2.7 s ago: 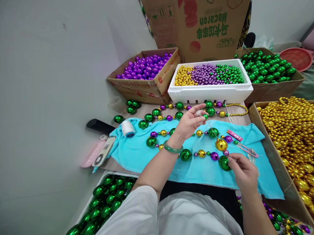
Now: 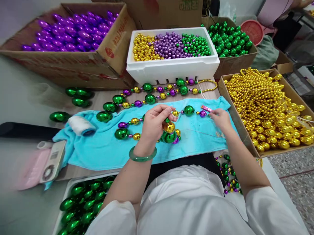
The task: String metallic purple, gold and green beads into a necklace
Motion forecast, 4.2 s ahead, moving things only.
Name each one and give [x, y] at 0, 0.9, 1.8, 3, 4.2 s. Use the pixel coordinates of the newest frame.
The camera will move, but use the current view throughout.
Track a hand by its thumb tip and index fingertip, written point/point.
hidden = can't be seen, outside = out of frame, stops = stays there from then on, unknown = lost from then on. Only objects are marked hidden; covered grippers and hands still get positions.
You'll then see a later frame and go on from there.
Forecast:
large-bead purple, gold and green necklace strand: [159, 125] [152, 130] [156, 129] [159, 128] [163, 132]
left hand: [174, 108]/[174, 111] [189, 107]/[190, 108] [206, 113]/[206, 116] [210, 122]/[205, 125] [121, 136]/[114, 133]
right hand: [210, 112]/[209, 114] [210, 108]/[211, 109] [206, 107]/[203, 99] [206, 121]/[209, 121] [211, 119]/[215, 121]

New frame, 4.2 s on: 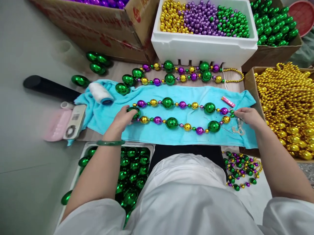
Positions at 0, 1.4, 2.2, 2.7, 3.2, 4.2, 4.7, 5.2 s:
large-bead purple, gold and green necklace strand: [179, 115] [178, 107] [155, 104] [160, 107] [161, 105] [168, 107] [157, 105] [170, 110]
left hand: [137, 110]/[130, 107] [128, 103]/[124, 98] [221, 105]/[220, 99] [204, 112]/[206, 111] [195, 107]/[195, 107] [200, 122]/[196, 118] [161, 119]/[157, 111] [230, 117]/[229, 116]

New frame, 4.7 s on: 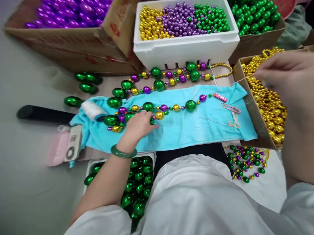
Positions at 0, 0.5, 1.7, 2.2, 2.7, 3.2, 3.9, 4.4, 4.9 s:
large-bead purple, gold and green necklace strand: [147, 114] [158, 118] [157, 113] [149, 114] [144, 118] [147, 118] [149, 116] [152, 114] [152, 113]
pink thread snips with a string loop: [231, 108] [231, 108] [231, 108] [231, 108] [231, 108] [231, 108] [231, 108] [230, 106] [246, 95]
strand of small gold beads: hidden hidden hidden hidden hidden hidden [252, 104] [247, 104] [243, 103]
left hand: [156, 126]/[151, 119] [220, 115]/[220, 113] [198, 110]/[196, 110] [196, 104]/[195, 105] [182, 97]/[181, 99] [206, 98]/[205, 103] [210, 110]/[207, 111] stops
right hand: [257, 77]/[252, 73] [220, 108]/[218, 112] [301, 107]/[294, 104] [262, 81]/[252, 84] [209, 96]/[207, 100] [177, 85]/[178, 89] [228, 123]/[226, 125] [236, 105]/[234, 105] unknown

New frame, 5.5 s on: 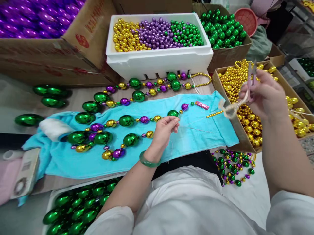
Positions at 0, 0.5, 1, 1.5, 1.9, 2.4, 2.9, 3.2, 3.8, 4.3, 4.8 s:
large-bead purple, gold and green necklace strand: [124, 132] [126, 131] [127, 130] [129, 127] [130, 127] [129, 127] [131, 127] [132, 126] [133, 126] [130, 125] [127, 128]
pink thread snips with a string loop: [251, 80] [224, 100] [245, 96] [218, 117] [215, 115] [207, 124] [213, 118] stops
strand of small gold beads: [215, 114] [215, 114] [218, 114] [218, 113] [220, 112] [217, 112] [217, 112] [216, 111] [225, 111] [228, 110] [230, 109]
left hand: [180, 120]/[179, 121] [204, 117]/[204, 118] [207, 116]/[206, 117] [206, 112]/[204, 114] [208, 114]/[206, 116] [203, 110]/[201, 111] [204, 109]/[202, 110] [203, 108]/[200, 109] [204, 109]/[202, 110] [205, 110]/[207, 111] [198, 123]/[201, 125]
right hand: [245, 89]/[241, 81] [212, 106]/[224, 108] [232, 97]/[232, 101] [217, 118]/[211, 120] [212, 117]/[209, 118] [203, 132]/[203, 128] [220, 113]/[218, 114] [220, 151]/[221, 154] [205, 112]/[202, 112] [213, 114]/[213, 116] [219, 113]/[218, 113]

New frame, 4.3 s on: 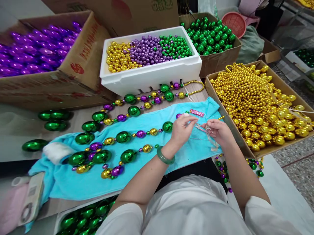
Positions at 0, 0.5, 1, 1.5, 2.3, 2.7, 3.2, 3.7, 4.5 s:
large-bead purple, gold and green necklace strand: [122, 147] [122, 148] [121, 148] [122, 148] [124, 147] [124, 146] [125, 146] [127, 146] [132, 143]
left hand: [197, 121]/[199, 121] [194, 133]/[197, 134] [199, 125]/[202, 124] [208, 128]/[208, 129] [207, 121]/[203, 114] [207, 121]/[202, 113] [211, 128]/[207, 115] [217, 123]/[216, 122] [220, 121]/[218, 122]
right hand: [206, 124]/[206, 125] [212, 122]/[212, 122] [206, 126]/[206, 127] [211, 123]/[212, 124] [204, 129]/[204, 132] [202, 130]/[203, 134] [210, 130]/[207, 122] [220, 117]/[220, 120] [221, 116]/[218, 119]

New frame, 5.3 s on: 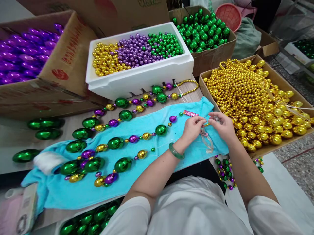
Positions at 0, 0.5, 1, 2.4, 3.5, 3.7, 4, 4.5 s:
strand of small gold beads: [208, 124] [208, 123] [205, 124] [220, 118] [187, 129] [180, 131] stops
left hand: [206, 121]/[207, 123] [206, 118]/[207, 120] [205, 117]/[203, 120] [204, 126]/[201, 130] [140, 139]/[138, 140] stops
right hand: [208, 121]/[208, 117] [209, 119]/[208, 121] [208, 122]/[205, 121] [240, 104]/[234, 99] [222, 116]/[220, 111] [215, 117]/[215, 116] [209, 123]/[207, 120] [215, 122]/[214, 123]

